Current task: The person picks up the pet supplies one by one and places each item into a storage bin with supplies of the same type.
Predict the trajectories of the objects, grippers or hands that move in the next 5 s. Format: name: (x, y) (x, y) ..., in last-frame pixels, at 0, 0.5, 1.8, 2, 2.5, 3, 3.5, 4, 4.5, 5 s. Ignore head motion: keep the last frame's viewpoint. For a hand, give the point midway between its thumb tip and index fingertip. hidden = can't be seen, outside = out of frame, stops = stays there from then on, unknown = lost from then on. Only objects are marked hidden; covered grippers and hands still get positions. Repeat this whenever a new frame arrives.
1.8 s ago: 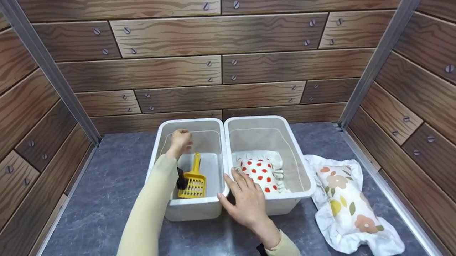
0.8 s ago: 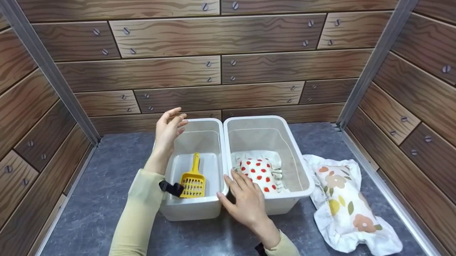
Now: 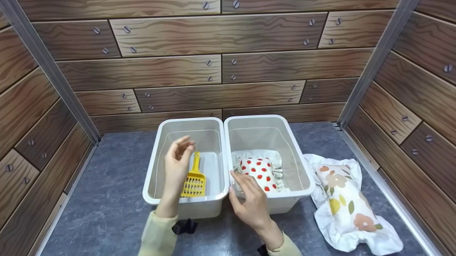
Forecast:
left hand: (199, 145) (214, 165) (248, 182) stops
right hand: (237, 182) (251, 178) (297, 177) (303, 178) (320, 180) (335, 182) (341, 186) (349, 189) (350, 184) (354, 182)

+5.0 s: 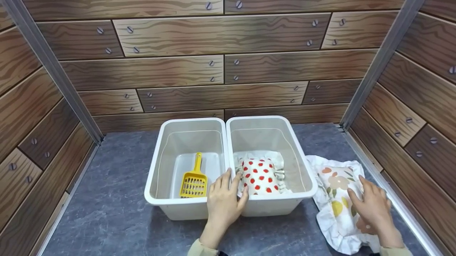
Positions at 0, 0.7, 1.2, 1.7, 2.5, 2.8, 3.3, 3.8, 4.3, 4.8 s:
right hand: (356, 184) (363, 186) (362, 190) (360, 191) (354, 191) (353, 193) (353, 193) (354, 194) (355, 192) (357, 188)

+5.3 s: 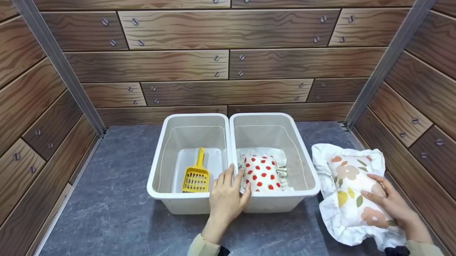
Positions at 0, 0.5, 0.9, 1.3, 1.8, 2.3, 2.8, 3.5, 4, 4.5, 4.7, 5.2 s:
floral pillow with white ruffle: (358, 192) (360, 187) (363, 182) (367, 179) (371, 172) (373, 164) (372, 157) (362, 148) (346, 140) (326, 137) (316, 138) (300, 142)
right hand: (366, 183) (370, 178) (373, 174) (375, 169) (380, 162) (384, 155) (384, 150) (374, 141) (357, 134) (336, 129) (328, 130) (311, 135)

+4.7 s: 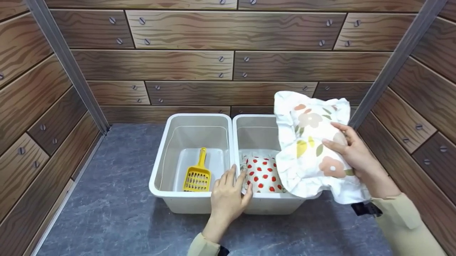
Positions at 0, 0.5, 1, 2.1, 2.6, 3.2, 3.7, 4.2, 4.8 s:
floral pillow with white ruffle: (319, 142) (302, 144) (291, 145) (281, 147) (273, 147) (270, 147) (268, 144) stops
right hand: (331, 133) (314, 137) (302, 137) (291, 138) (281, 139) (278, 138) (276, 135) stops

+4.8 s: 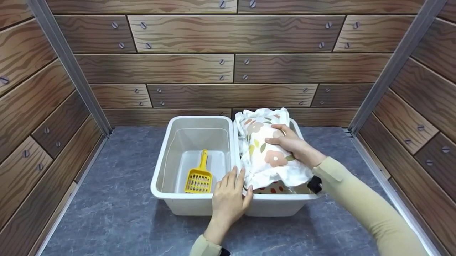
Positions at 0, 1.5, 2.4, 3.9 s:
floral pillow with white ruffle: (266, 144) (264, 149) (263, 155) hidden
right hand: (274, 136) (274, 143) (273, 151) unknown

